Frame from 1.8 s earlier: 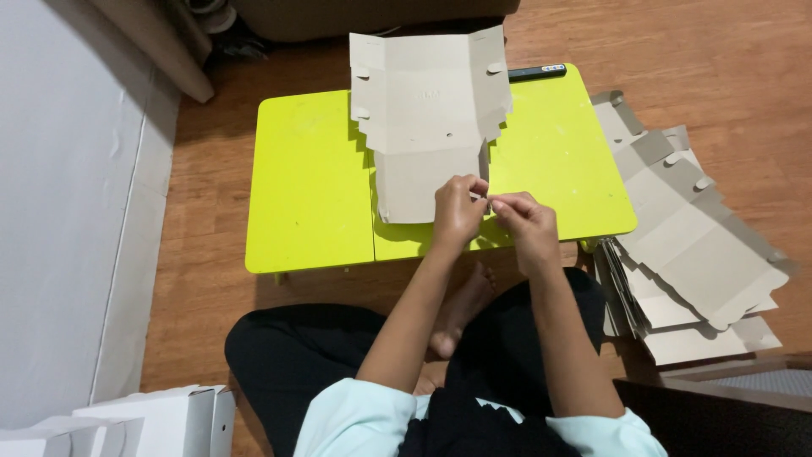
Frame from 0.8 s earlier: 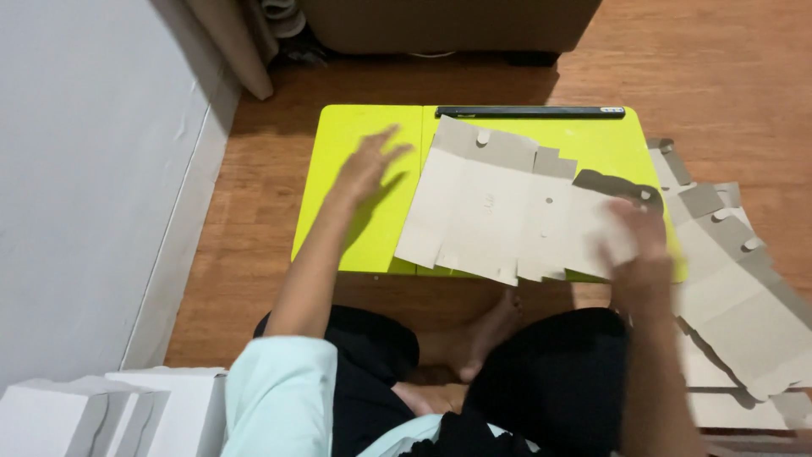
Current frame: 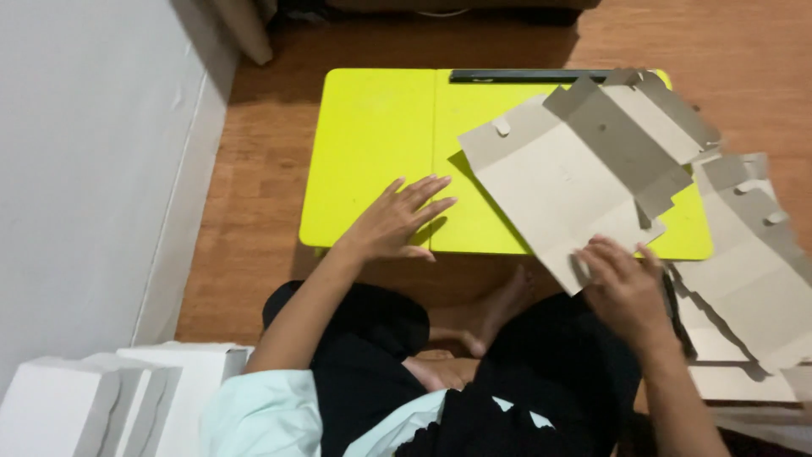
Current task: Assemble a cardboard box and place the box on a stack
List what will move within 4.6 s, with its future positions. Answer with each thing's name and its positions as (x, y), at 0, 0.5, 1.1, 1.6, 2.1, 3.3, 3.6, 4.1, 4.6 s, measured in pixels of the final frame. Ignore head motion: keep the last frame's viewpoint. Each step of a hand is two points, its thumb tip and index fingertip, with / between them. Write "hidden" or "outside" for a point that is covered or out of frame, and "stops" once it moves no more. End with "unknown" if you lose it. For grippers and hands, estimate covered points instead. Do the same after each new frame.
brown and white foldable cardboard box: (584, 165) (567, 219) (480, 118) (475, 146) (473, 144) (483, 136) (477, 136) (467, 140) (473, 143)
left hand: (432, 262)/(457, 200) (498, 184)/(495, 129) (386, 152)/(378, 115) (416, 232)/(425, 205) (481, 232)/(485, 193) (455, 234)/(448, 192) (450, 230)/(444, 193) (440, 218)/(428, 179) (443, 223)/(444, 235)
right hand: (588, 276)/(578, 255) (514, 321)/(502, 315) (539, 220)/(514, 213) (566, 193)/(559, 188) (548, 193)/(564, 162) (433, 227)/(450, 196) (547, 193)/(573, 170) (562, 178)/(582, 163) (567, 196)/(588, 162)

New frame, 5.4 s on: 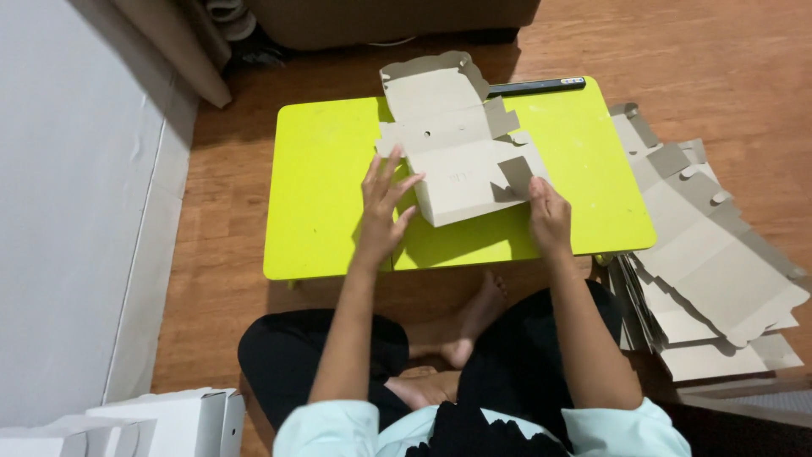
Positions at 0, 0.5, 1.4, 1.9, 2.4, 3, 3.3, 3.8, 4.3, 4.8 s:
brown and white foldable cardboard box: (454, 146) (454, 151) (447, 156) (445, 161) (437, 153) (430, 154) (439, 149) (437, 147) stops
left hand: (414, 206)/(425, 176) (407, 210)/(404, 208) (422, 212)/(429, 206) (402, 211)/(395, 189) (501, 174)/(495, 178) (519, 206)/(495, 206) (497, 185)/(491, 199) (486, 174)/(477, 182) (498, 193)/(487, 189) (482, 178)/(481, 158)
right hand: (536, 182)/(522, 180) (551, 179)/(539, 176) (553, 177)/(540, 175) (526, 169)/(519, 184) (508, 173)/(500, 200) (518, 188)/(519, 178) (513, 183)/(512, 174) (510, 186)/(512, 171) (493, 195)/(502, 165) (497, 182)/(502, 162)

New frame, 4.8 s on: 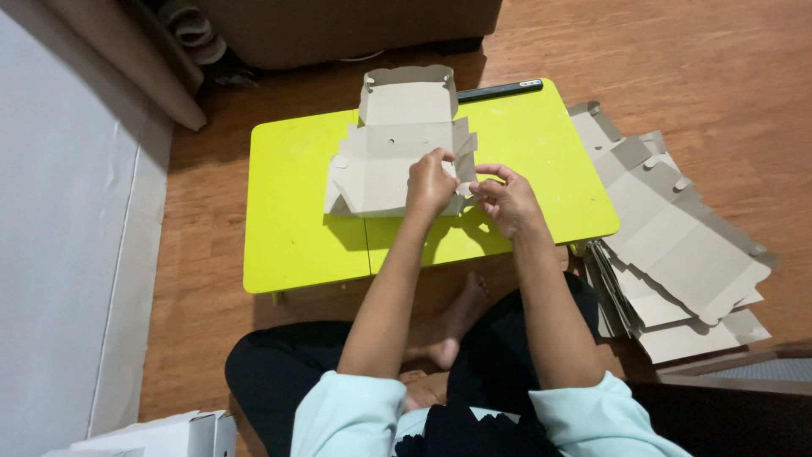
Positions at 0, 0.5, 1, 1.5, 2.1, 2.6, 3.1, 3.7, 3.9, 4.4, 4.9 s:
brown and white foldable cardboard box: (406, 155) (406, 152) (407, 153) (409, 152) (407, 149) (407, 149) (405, 144) (412, 152) (410, 153) (424, 143) (420, 148)
left hand: (458, 184)/(457, 164) (453, 181)/(451, 163) (472, 193)/(457, 159) (466, 197)/(456, 172) (457, 178)/(459, 162) (455, 178)/(457, 157) (483, 184)/(484, 145) (350, 194)/(338, 179) (366, 207)/(346, 179) (393, 216)/(372, 183) (399, 219)/(378, 180)
right hand: (472, 187)/(476, 166) (470, 187)/(475, 167) (467, 184)/(476, 165) (471, 176)/(476, 174) (467, 177)/(469, 174) (463, 182)/(465, 177) (453, 200)/(455, 170) (378, 200)/(377, 186) (384, 207)/(382, 190) (417, 209)/(416, 204) (417, 203)/(411, 193)

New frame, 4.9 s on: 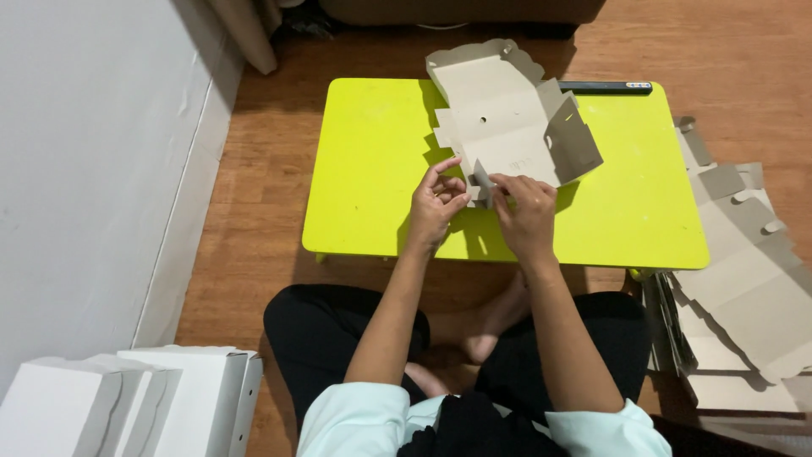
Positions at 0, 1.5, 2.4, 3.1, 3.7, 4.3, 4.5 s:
left hand: (471, 202)/(457, 158) (488, 183)/(469, 176) (485, 181)/(468, 173) (482, 184)/(466, 176) (471, 191)/(463, 171) (456, 161)/(440, 145) (462, 155)/(449, 143)
right hand: (493, 189)/(489, 178) (490, 182)/(486, 175) (491, 177)/(482, 173) (486, 183)/(475, 173) (485, 180)/(476, 169) (474, 188)/(466, 180) (485, 184)/(478, 178)

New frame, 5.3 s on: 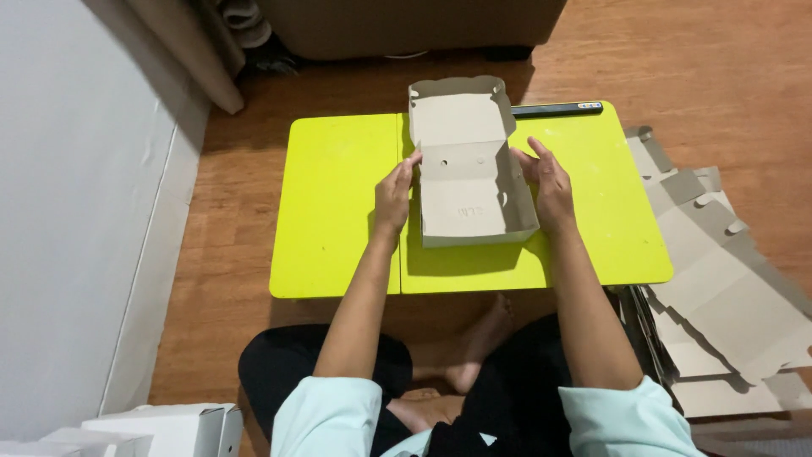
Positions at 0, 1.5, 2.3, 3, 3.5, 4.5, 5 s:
brown and white foldable cardboard box: (467, 171) (463, 188) (453, 176) (450, 162) (449, 180) (445, 141) (445, 148)
left hand: (408, 160)/(424, 154) (424, 183)/(407, 176) (372, 116)/(374, 119) (405, 141)/(395, 121) (392, 143)/(359, 109) (506, 139)/(493, 133) (480, 155)/(487, 146)
right hand: (550, 153)/(528, 139) (515, 172)/(499, 166) (510, 160)/(515, 181) (503, 151)/(502, 165) (509, 144)/(505, 162) stops

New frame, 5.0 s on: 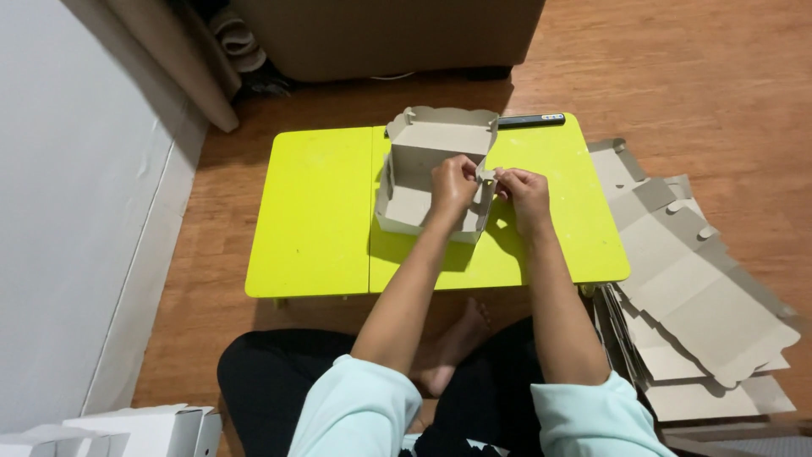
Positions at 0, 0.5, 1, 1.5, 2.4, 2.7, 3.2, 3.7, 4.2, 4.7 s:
brown and white foldable cardboard box: (438, 178) (438, 175) (439, 173) (441, 171) (434, 177) (432, 179) (430, 180) (433, 194) (430, 204) (450, 219)
left hand: (473, 184)/(479, 175) (474, 180)/(480, 173) (479, 166)/(485, 174) (487, 150)/(485, 159) (480, 176)/(480, 173) (479, 178)/(482, 175) (476, 185)/(483, 183) (484, 194)/(493, 194) (343, 183)/(348, 185) (404, 221)/(398, 228)
right hand: (496, 171)/(493, 186) (492, 179)/(488, 179) (492, 169)/(492, 175) (491, 173)/(492, 177) (486, 179)/(489, 182) (486, 181)/(488, 184) (486, 172)/(488, 174) (484, 175)/(479, 173) (448, 182)/(442, 173) (395, 203)/(404, 221)

